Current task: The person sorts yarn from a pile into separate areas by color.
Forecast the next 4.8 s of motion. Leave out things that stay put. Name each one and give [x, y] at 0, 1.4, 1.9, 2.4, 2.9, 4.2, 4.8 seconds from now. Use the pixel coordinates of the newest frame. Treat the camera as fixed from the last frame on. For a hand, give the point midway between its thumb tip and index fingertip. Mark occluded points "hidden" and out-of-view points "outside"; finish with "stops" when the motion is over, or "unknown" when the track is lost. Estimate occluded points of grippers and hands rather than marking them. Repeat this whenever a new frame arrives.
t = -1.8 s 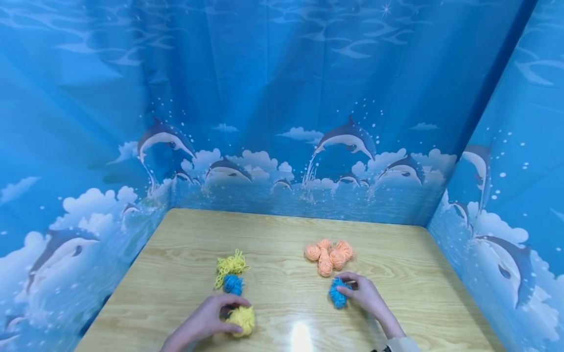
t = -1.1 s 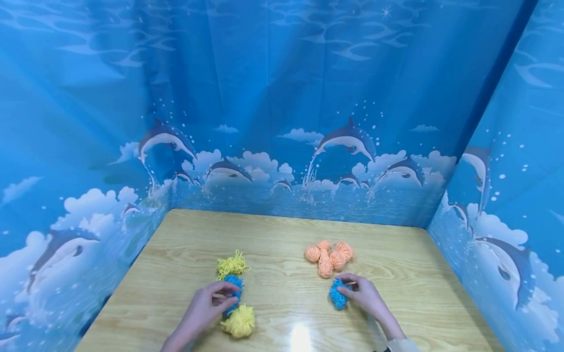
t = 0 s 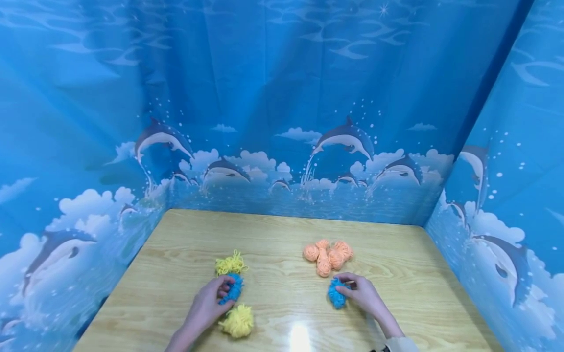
elongated blue yarn bundle: [233, 288] [245, 274] [266, 268] [292, 275] [310, 285] [316, 296] [316, 295]
left hand: [234, 295] [242, 277] [263, 271] [289, 277] [307, 287] [308, 291] [289, 279]

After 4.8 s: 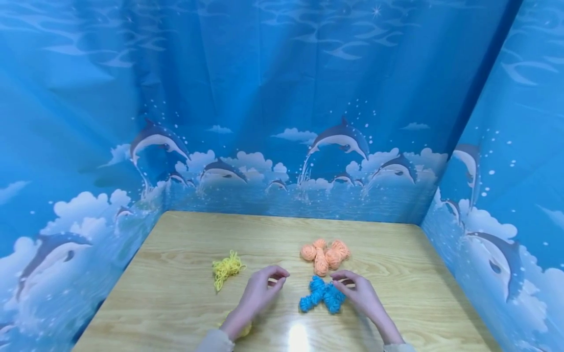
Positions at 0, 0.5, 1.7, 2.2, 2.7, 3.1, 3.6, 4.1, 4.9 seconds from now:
fluffy yellow yarn ball: [243, 330] [243, 330] [243, 330] [243, 330] [232, 324] [234, 324] [236, 325] [246, 297] [251, 280]
left hand: [286, 279] [270, 272] [234, 264] [225, 264] stops
right hand: [331, 279] [323, 277] [269, 298] [245, 311] [229, 323] [229, 328] [232, 328] [241, 298] [246, 279]

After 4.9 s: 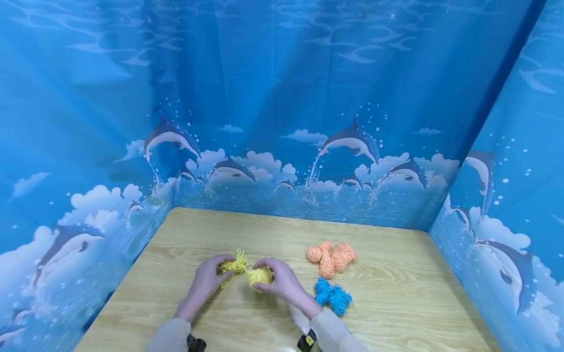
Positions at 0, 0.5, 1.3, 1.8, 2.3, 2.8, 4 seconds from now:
fluffy yellow yarn ball: [260, 278] [258, 270] stops
left hand: [232, 266] [234, 266] [235, 265] [235, 266] [233, 263] [240, 263] [252, 269]
right hand: [252, 278] [251, 269] [248, 265] [248, 266] [252, 264] [254, 262] [256, 261]

